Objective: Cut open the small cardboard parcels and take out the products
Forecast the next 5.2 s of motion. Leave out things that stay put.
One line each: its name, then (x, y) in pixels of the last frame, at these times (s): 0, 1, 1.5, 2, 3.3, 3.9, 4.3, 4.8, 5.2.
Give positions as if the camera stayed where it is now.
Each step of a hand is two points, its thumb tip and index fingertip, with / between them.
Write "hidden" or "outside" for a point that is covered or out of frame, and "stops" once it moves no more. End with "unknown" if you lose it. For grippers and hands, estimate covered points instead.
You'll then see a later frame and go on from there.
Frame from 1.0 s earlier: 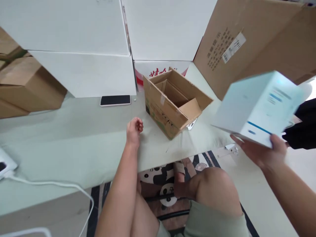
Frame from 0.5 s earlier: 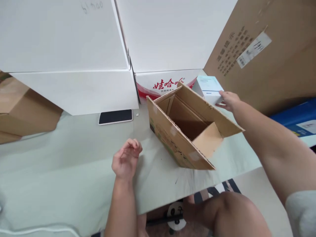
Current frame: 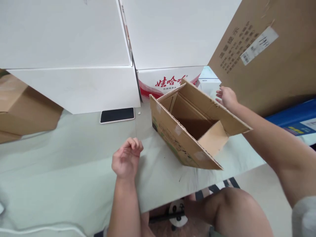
open cardboard box with green print: (193, 126) (230, 110) (234, 93) (218, 76) (212, 85) stops
small brown parcel with shiny tape: (25, 109) (25, 109) (25, 109) (25, 109) (23, 112) (89, 136) (157, 162) (171, 146) (191, 162)
white utility knife: (211, 143) (211, 143) (211, 143) (211, 143) (211, 143) (211, 143) (211, 143) (209, 144) (253, 152)
left hand: (123, 147)/(132, 154) (129, 163)/(128, 169) (138, 156)/(130, 168) (141, 145)/(132, 159) (31, 199)/(56, 207) (13, 220)/(26, 223) (118, 172)/(122, 155) (158, 168)/(137, 147) (178, 185)/(159, 150)
right hand: (224, 87)/(219, 90) (276, 120)/(266, 124) (258, 88)/(259, 90) (233, 78)/(223, 81) (12, 133)/outside (114, 152)/(103, 137) (205, 157)/(204, 149) (213, 152)/(212, 148) (253, 169)/(257, 161)

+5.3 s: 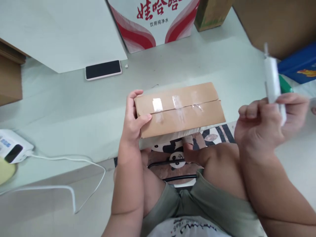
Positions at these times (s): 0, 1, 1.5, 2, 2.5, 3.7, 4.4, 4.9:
small brown parcel with shiny tape: (180, 109) (193, 116) (194, 116) (196, 117) (180, 97) (175, 130) (180, 130) (160, 142)
white utility knife: (273, 82) (223, 150) (239, 134) (283, 116) (213, 97) (203, 88) stops
left hand: (153, 116)/(142, 93) (167, 126)/(155, 106) (168, 129)/(158, 107) (160, 114)/(156, 107) (143, 101)/(140, 110) (122, 108)/(121, 120) (86, 126)/(124, 138) (121, 131)/(130, 141)
right hand: (255, 105)/(274, 109) (232, 159)/(208, 151) (229, 138)/(218, 137) outside/(263, 110) (205, 99)/(205, 89) (198, 123)/(192, 121) (249, 122)/(217, 121) (194, 130)/(206, 140)

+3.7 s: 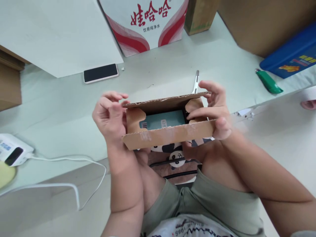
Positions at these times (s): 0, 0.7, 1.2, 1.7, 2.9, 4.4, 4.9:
small brown parcel with shiny tape: (168, 121) (172, 118) (161, 124) (162, 126) (163, 127) (142, 83) (142, 83)
white and teal lint remover box: (163, 120) (163, 120) (163, 120) (165, 123) (136, 125) hidden outside
left hand: (119, 102)/(119, 115) (88, 116)/(122, 131) (119, 120)/(127, 133) (121, 127)/(128, 135) (108, 121)/(126, 127) unknown
right hand: (190, 116)/(186, 115) (230, 108)/(207, 113) (186, 122)/(197, 129) (171, 122)/(177, 114) (141, 112)/(143, 126) unknown

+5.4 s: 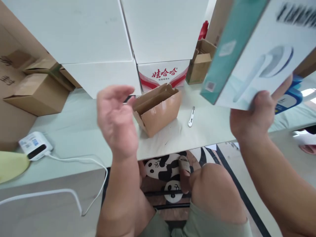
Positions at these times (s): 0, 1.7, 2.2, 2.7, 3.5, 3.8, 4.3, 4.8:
small brown parcel with shiny tape: (157, 109) (163, 111) (158, 127) (196, 87) (205, 77) (203, 75) (200, 76) (200, 76)
white and teal lint remover box: (257, 53) (168, 77) (168, 77) (168, 77) (168, 77) hidden hidden hidden
right hand: (223, 100)/(222, 72) (184, 85)/(178, 90) (174, 150)/(191, 112) (193, 95)/(219, 78) (198, 87)/(222, 75) (198, 85)/(218, 73) (183, 91)/(184, 91) (111, 106)/(111, 105)

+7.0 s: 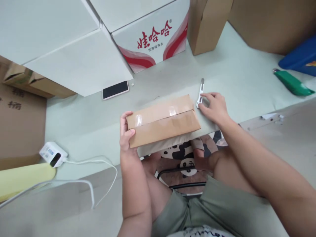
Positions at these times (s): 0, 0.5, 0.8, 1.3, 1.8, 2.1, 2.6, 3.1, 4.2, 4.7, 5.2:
white utility knife: (200, 93) (201, 92) (211, 94) (261, 86) (217, 125) (173, 164) (179, 163) (178, 153) (208, 126) (190, 139) (207, 127)
long brown taped parcel: (163, 122) (157, 124) (138, 137) (115, 151) (142, 146) (145, 143) (145, 144) (145, 143) (149, 144) stops
left hand: (134, 130)/(129, 113) (140, 135)/(134, 120) (142, 139)/(137, 121) (144, 140)/(144, 122) (161, 146)/(158, 127) (165, 150)/(159, 127) (164, 149)/(160, 126) stops
right hand: (200, 102)/(200, 96) (201, 104)/(201, 102) (212, 97)/(212, 87) (253, 86)/(247, 86) unknown

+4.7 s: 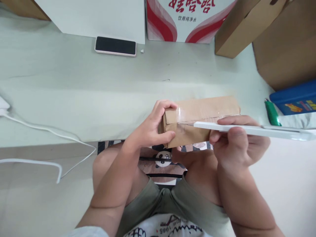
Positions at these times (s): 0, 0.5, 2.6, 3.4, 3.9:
white utility knife: (249, 130) (252, 124) (223, 96) stops
long brown taped parcel: (200, 121) (201, 121) (199, 125) (195, 140) (187, 141)
pink illustrated product box: hidden hidden (192, 124) (181, 128) (179, 133)
right hand: (231, 123)/(216, 125) (225, 118)/(216, 124) (276, 128)/(237, 137) (199, 135)/(185, 142) (186, 133)/(161, 133)

